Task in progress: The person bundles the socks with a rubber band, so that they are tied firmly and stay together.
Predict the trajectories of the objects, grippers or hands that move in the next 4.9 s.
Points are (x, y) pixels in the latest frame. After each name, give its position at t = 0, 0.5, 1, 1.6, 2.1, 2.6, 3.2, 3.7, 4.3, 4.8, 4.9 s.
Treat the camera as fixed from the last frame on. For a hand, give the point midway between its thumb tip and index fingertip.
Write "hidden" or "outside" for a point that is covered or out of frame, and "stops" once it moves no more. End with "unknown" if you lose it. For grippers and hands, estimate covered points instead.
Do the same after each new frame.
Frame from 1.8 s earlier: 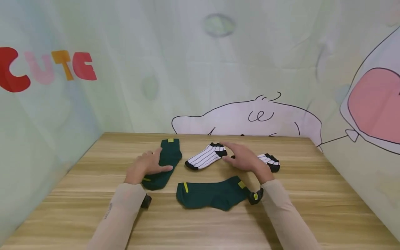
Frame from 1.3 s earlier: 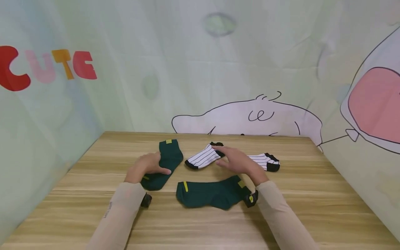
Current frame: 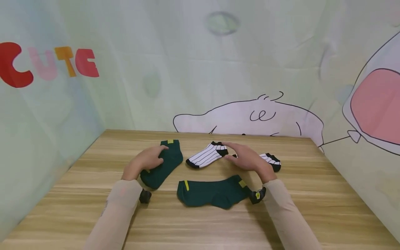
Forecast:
dark green sock with yellow marks: (163, 164) (165, 160) (166, 160) (168, 157) (172, 155) (174, 154) (177, 156) (184, 158) (189, 161) (194, 165) (194, 167)
left hand: (159, 152) (161, 149) (162, 147) (165, 143) (168, 141) (171, 141) (175, 143) (181, 145) (186, 147) (191, 153) (192, 154)
right hand: (215, 149) (217, 147) (216, 149) (215, 163) (220, 175) (223, 180) (218, 174) stops

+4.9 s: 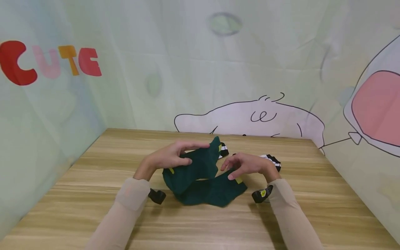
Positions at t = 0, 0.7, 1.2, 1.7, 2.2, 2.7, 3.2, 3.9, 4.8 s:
dark green sock with yellow marks: (194, 166) (197, 174) (194, 180) (193, 176) (192, 173) (194, 171) (199, 169) (202, 168) (203, 171)
left hand: (193, 153) (198, 161) (197, 159) (198, 154) (196, 150) (191, 145) (189, 147) (174, 160) (175, 158)
right hand: (217, 173) (214, 163) (215, 167) (204, 180) (205, 177) (205, 174) (217, 162) (224, 162) (228, 162)

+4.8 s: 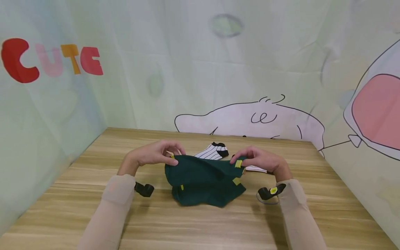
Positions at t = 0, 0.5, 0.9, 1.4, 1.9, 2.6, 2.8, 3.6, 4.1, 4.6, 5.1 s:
dark green sock with yellow marks: (203, 172) (203, 180) (204, 181) (205, 185) (207, 188) stops
left hand: (175, 158) (176, 166) (175, 169) (176, 173) (178, 176) (179, 178) (179, 177) (177, 176) (177, 176) (180, 168) (185, 164)
right hand: (228, 163) (231, 169) (231, 170) (228, 162) (228, 170) (229, 181) (229, 181) (227, 179) (224, 171) (218, 160) (217, 154)

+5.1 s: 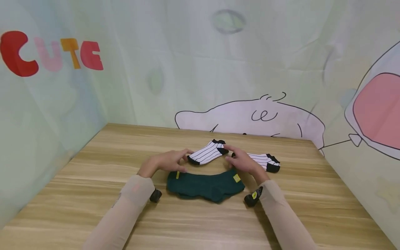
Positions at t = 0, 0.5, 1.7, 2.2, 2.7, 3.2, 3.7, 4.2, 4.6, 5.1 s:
white striped sock with black toe and heel: (207, 153) (208, 153) (210, 162) (210, 161) (210, 158) (213, 155) (213, 155) (212, 152) (211, 155) (210, 162)
left hand: (184, 161) (183, 164) (180, 163) (181, 159) (180, 158) (181, 155) (181, 150) (179, 148) (177, 150) (176, 156)
right hand: (217, 151) (217, 155) (220, 157) (223, 157) (224, 154) (228, 152) (228, 151) (229, 150) (230, 153) (231, 159)

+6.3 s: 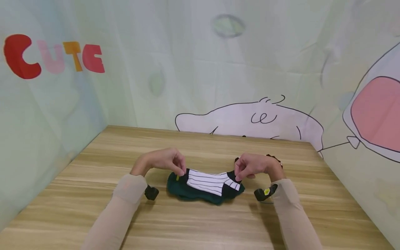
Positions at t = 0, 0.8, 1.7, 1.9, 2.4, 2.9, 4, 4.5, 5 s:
left hand: (177, 173) (177, 175) (176, 171) (178, 168) (181, 165) (189, 162) (213, 156) (223, 155) (228, 161)
right hand: (230, 178) (230, 183) (227, 179) (226, 177) (224, 164) (226, 159) (241, 148) (249, 145) (252, 146)

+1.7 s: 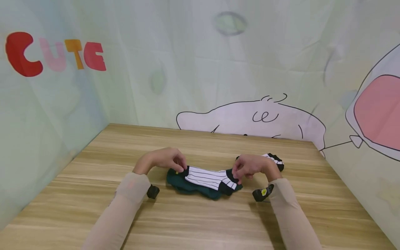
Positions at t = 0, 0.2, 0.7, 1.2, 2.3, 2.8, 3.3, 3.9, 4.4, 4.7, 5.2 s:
white striped sock with black toe and heel: (270, 158) (270, 158) (270, 158) (270, 158) (270, 158) (270, 158) (270, 158) (270, 158) (261, 161) (260, 163) (259, 164)
left hand: (177, 170) (179, 167) (182, 163) (190, 161) (214, 155) (225, 154) (229, 160) (232, 166) stops
right hand: (228, 177) (227, 175) (225, 163) (227, 157) (243, 147) (250, 144) (253, 145) (257, 150) (261, 153) (261, 156) (262, 158)

